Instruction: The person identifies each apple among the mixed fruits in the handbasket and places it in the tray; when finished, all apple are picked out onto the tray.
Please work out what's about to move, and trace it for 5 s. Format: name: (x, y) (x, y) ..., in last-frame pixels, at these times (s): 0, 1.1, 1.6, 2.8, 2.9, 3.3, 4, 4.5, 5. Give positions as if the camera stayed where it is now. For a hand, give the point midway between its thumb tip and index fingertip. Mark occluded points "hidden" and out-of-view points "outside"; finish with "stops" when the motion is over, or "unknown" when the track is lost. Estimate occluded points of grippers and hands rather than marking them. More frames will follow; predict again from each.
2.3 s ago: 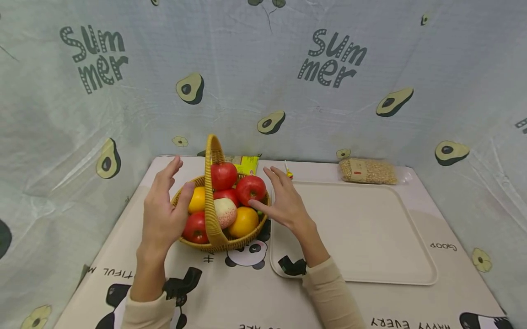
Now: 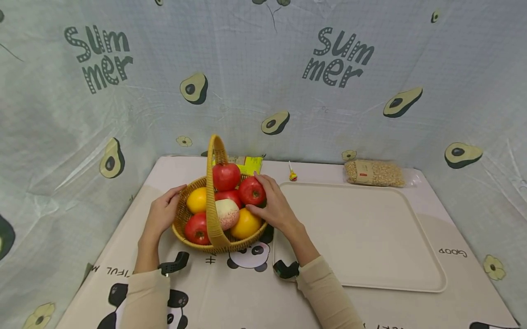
red apple: (253, 192) (273, 185) (287, 182) (293, 189) stops
right hand: (247, 191) (267, 183) (282, 179) (290, 186) (289, 187) (289, 186) (290, 180) (285, 174) (269, 165)

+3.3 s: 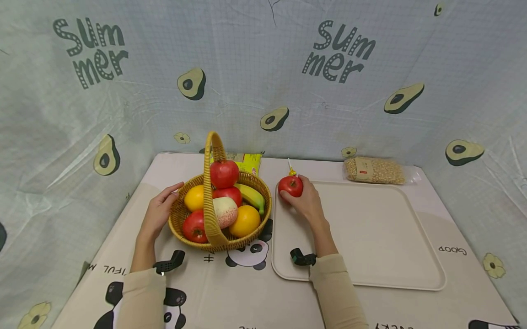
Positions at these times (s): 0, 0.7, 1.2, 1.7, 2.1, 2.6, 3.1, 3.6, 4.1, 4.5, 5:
red apple: (224, 174) (224, 174) (224, 174) (224, 174) (224, 174) (224, 174) (225, 174) (224, 173) (225, 172) (228, 171) (237, 170)
right hand: (288, 184) (289, 178) (284, 172) (268, 162) (253, 156) (237, 156) (222, 164) (219, 169) (219, 169) (224, 168) (233, 167)

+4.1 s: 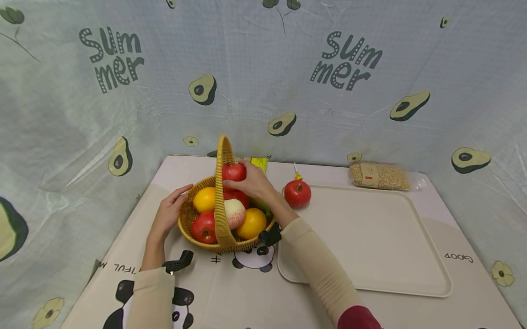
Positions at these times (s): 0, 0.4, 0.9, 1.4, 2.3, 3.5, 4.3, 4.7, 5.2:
red apple: (234, 175) (237, 173) (245, 173) (257, 173) (285, 185) (322, 181) (329, 188) (329, 191) (329, 192)
right hand: (228, 172) (233, 170) (242, 170) (253, 170) (281, 183) (318, 178) (325, 184) (325, 187) (324, 190)

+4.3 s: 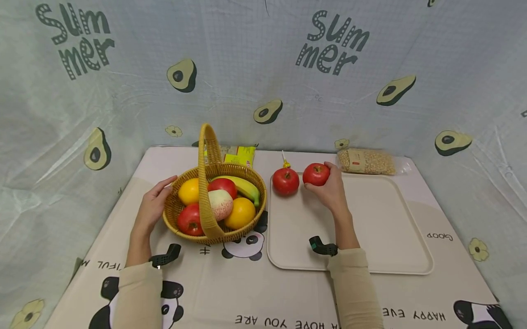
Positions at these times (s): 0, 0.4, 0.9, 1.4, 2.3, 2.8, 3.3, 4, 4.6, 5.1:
right hand: (313, 173) (313, 176) (312, 178) (311, 180) (313, 172) (313, 168) (309, 167) (290, 169) (266, 176) (244, 178)

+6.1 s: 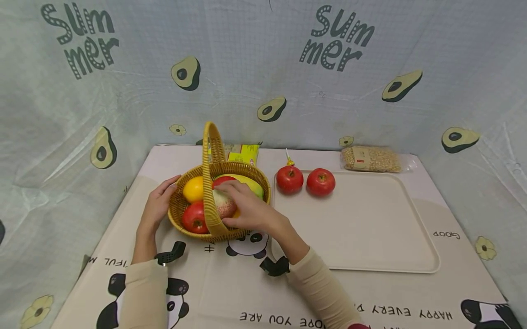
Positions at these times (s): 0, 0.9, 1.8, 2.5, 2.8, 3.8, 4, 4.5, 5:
white and pink peach: (224, 203) (223, 203) (231, 193) (239, 187) (240, 186) (244, 185) (245, 184) stops
right hand: (215, 205) (214, 204) (225, 193) (233, 186) (234, 184) (238, 182) stops

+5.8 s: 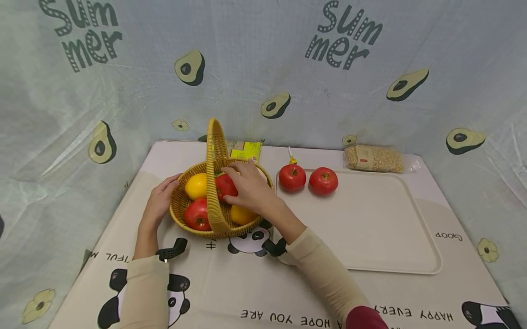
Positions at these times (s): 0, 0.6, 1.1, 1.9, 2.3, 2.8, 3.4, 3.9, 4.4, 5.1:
red apple: (227, 187) hidden hidden (223, 185) (224, 189) (227, 187) (248, 185) (268, 190) (280, 184) (292, 180)
right hand: (219, 183) (215, 193) (218, 183) (213, 188) (211, 188) (220, 185) (241, 184) (260, 190) (273, 184) (284, 179)

